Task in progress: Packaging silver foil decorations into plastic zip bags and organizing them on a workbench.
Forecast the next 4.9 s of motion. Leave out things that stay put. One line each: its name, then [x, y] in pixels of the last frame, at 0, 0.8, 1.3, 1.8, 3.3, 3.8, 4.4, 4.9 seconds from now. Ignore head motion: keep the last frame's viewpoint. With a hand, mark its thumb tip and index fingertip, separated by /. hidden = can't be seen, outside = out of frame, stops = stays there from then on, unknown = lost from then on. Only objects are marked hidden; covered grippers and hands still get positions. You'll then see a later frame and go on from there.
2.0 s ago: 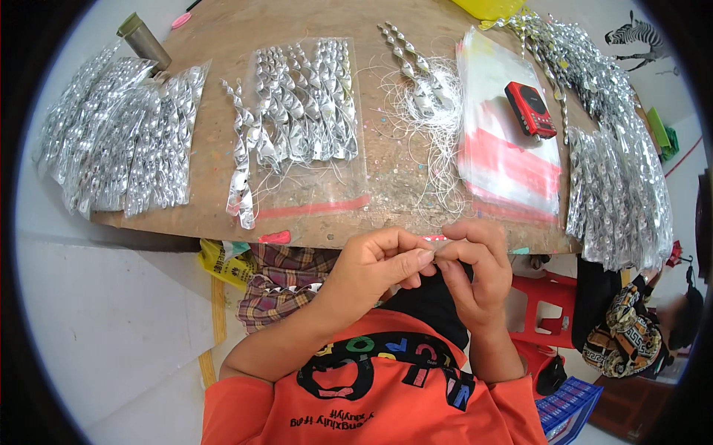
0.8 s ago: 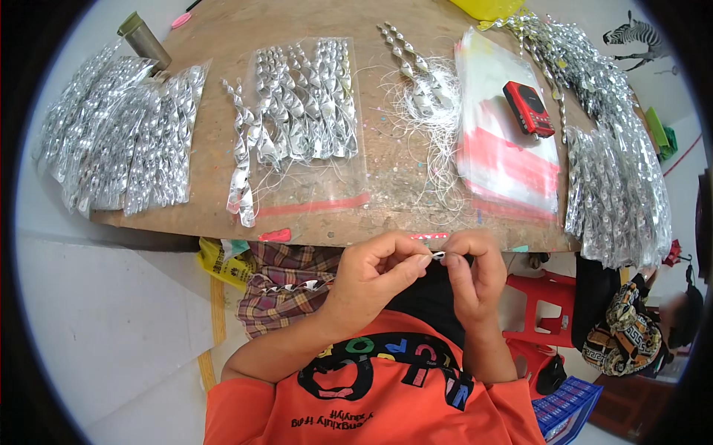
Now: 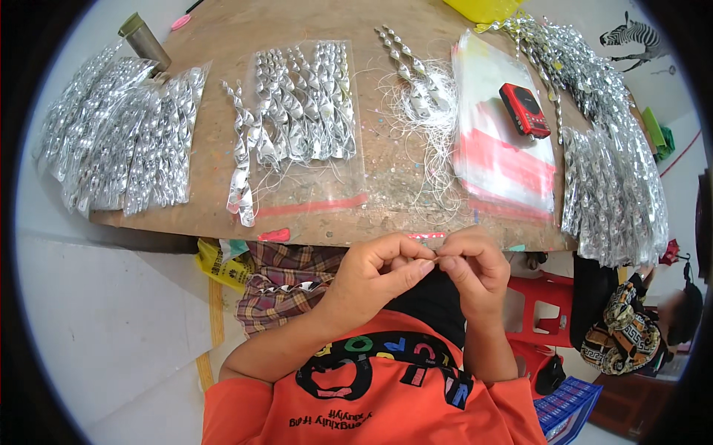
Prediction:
twisted silver foil spiral: [321, 285] [323, 290] [241, 179] [257, 138] hidden hidden hidden hidden
bunch of silver foil spirals: [245, 150] [245, 150] [245, 150] [245, 150] [226, 137] [244, 143] [238, 133] [239, 134]
thin white string: [437, 258] [469, 260] [428, 260] hidden hidden hidden hidden hidden
left hand: [424, 267]/[428, 264] [421, 283]/[431, 265] [348, 260]/[365, 245] [282, 198]/[297, 188] [230, 150]/[216, 131] [273, 152]/[225, 122] [255, 145]/[225, 116] [249, 153]/[223, 112]
right hand: [440, 261]/[444, 250] [526, 235]/[523, 235] [479, 255]/[479, 252] [457, 255]/[456, 250] [456, 252]/[454, 249] [452, 252]/[449, 247] [449, 255]/[446, 252] [448, 256]/[444, 252]

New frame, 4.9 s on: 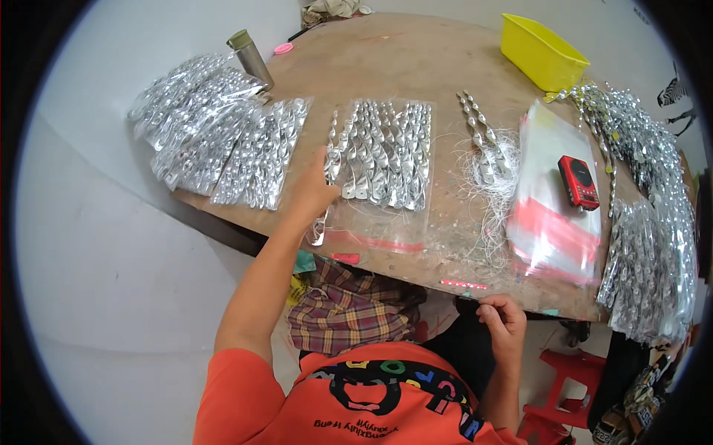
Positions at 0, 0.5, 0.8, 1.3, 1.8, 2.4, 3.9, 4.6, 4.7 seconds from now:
bunch of silver foil spirals: [331, 169] [293, 141] [341, 115] [425, 140] [422, 146] [364, 147] [336, 146] stops
twisted silver foil spiral: [489, 133] [489, 133] [489, 133] [489, 133] [489, 133] [489, 133] [460, 115] [405, 260] [407, 260]
twisted silver foil spiral: [478, 138] [478, 138] [478, 138] [478, 138] [478, 138] [478, 138] [463, 122] [404, 253] [406, 253]
left hand: [336, 187]/[320, 147] [299, 175]/[283, 145] [346, 127]/[326, 96] [434, 180]/[416, 138] [436, 192]/[414, 142] [361, 153]/[352, 118] [395, 267]/[412, 246] [416, 265]/[420, 254] [416, 264]/[422, 254]
right hand: [484, 307]/[482, 304] [471, 334]/[469, 329] [460, 312]/[460, 304] [431, 260]/[428, 242] [421, 275]/[414, 257] [490, 276]/[487, 267] [503, 164]/[503, 164] [500, 282]/[501, 277] [507, 285]/[508, 281]

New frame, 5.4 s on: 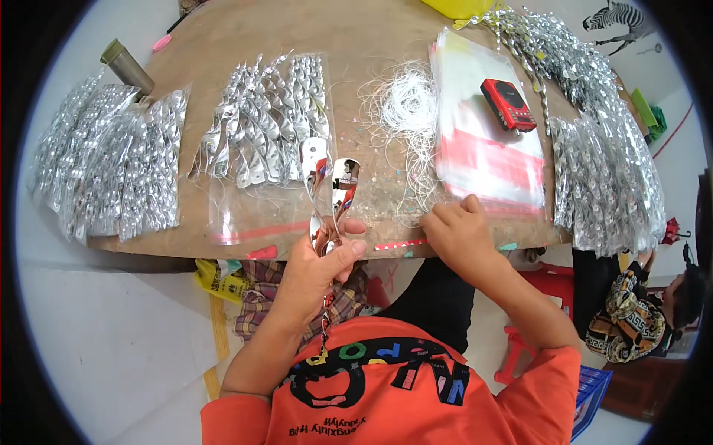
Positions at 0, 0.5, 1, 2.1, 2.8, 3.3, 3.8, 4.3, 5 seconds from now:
twisted silver foil spiral: [335, 234] [365, 232] [356, 232] [364, 241] [371, 243] [369, 244] [371, 244] [374, 242] [372, 273]
twisted silver foil spiral: [319, 229] [347, 223] [341, 223] [350, 232] [357, 231] [353, 231] [355, 231] [357, 229] [351, 217]
thin white string: [423, 216] [408, 229] [414, 222] [410, 240] [429, 201] [431, 204] [430, 203] [427, 202] [427, 230]
left hand: [362, 246]/[357, 229] [394, 243]/[392, 232] [387, 245]/[381, 244] [389, 251]/[387, 238] [376, 246]/[390, 229] [374, 246]/[386, 229] [377, 247]/[384, 228] [379, 243]/[387, 226] [379, 233]/[390, 218]
right hand: [431, 231]/[434, 228] [414, 222]/[409, 224] [440, 201]/[436, 200] [425, 242]/[422, 240] [444, 206]/[443, 203] [446, 212]/[446, 207] [440, 214]/[442, 208] [441, 216]/[442, 211] [432, 229]/[428, 222]

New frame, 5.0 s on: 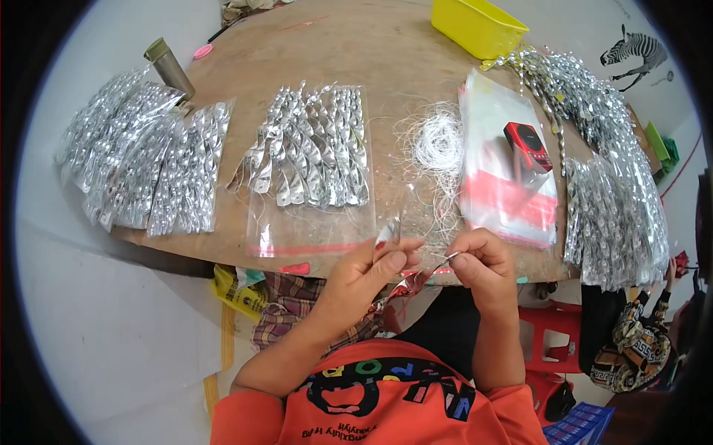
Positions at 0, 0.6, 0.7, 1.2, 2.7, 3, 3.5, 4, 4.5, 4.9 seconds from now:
twisted silver foil spiral: [399, 293] [399, 279] [400, 277] [402, 288] [420, 196] [410, 188] [385, 178] stops
twisted silver foil spiral: [384, 243] [373, 221] [375, 224] [395, 231] [444, 207] [435, 211] [394, 219] [342, 231] [370, 247] [401, 268]
thin white string: [449, 258] [445, 241] [444, 236] [444, 251] [473, 232] [467, 234] [408, 248] hidden hidden hidden
thin white string: hidden hidden hidden hidden hidden hidden hidden hidden [446, 229] [447, 249]
left hand: [409, 258]/[417, 247] [420, 236]/[421, 237] [422, 237]/[423, 238] [437, 244]/[436, 246] [420, 195]/[423, 194] [418, 200]/[421, 199] [378, 204]/[387, 198] [370, 249]/[369, 223] [377, 256]/[390, 244] [406, 281]/[411, 245]
right hand: [454, 258]/[451, 251] [467, 245]/[451, 238] [474, 238]/[451, 231] [446, 265]/[446, 244] [495, 243]/[486, 242] [490, 239]/[483, 239] [442, 272]/[438, 258] [433, 239]/[430, 234] [465, 234]/[462, 233] [463, 257]/[467, 249]

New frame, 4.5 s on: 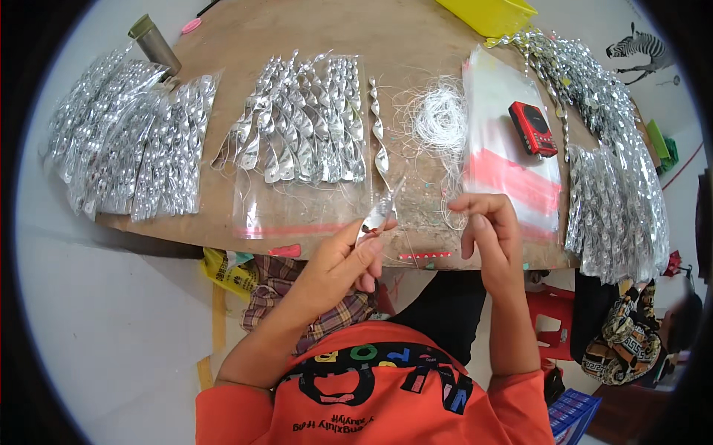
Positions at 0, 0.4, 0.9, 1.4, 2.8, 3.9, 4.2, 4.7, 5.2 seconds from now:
twisted silver foil spiral: [368, 229] [401, 253] [394, 257] [391, 259] [388, 275] [385, 275] [389, 271] [396, 267] [392, 272]
thin white string: [450, 211] [453, 234] [457, 237] [457, 237] [459, 240] [461, 241] [461, 241] [456, 248] [454, 257]
left hand: [375, 239]/[389, 226] [406, 268]/[412, 228] [401, 270]/[404, 235] [401, 271]/[402, 237] [408, 288]/[418, 248] [405, 285]/[415, 241] [402, 281]/[413, 238] [403, 281]/[415, 241] [404, 288]/[417, 248]
right hand: [471, 218]/[468, 217] [470, 244]/[475, 235] [468, 245]/[477, 235] [464, 247]/[474, 237] [467, 258]/[469, 226] unknown

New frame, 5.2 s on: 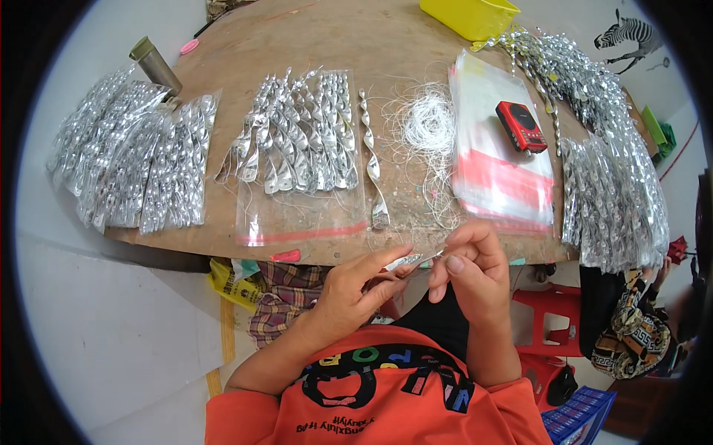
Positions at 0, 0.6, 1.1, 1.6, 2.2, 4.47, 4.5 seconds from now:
twisted silver foil spiral: [385, 270] [384, 276] [384, 269] [388, 267] [364, 290] stops
thin white string: [441, 251] [455, 236] [457, 236] [453, 240] [429, 270] [423, 257] [421, 257]
left hand: [398, 285]/[407, 246] [404, 287]/[412, 250] [400, 282]/[407, 243] [401, 282]/[409, 243] [411, 268]/[423, 254] [380, 295]/[389, 279] [379, 297]/[389, 280]
right hand: [452, 259]/[451, 238] [458, 254]/[463, 227] [456, 257]/[465, 227] [452, 257]/[461, 227] [440, 272]/[437, 260] [454, 223]/[448, 227] [453, 223]/[446, 227]

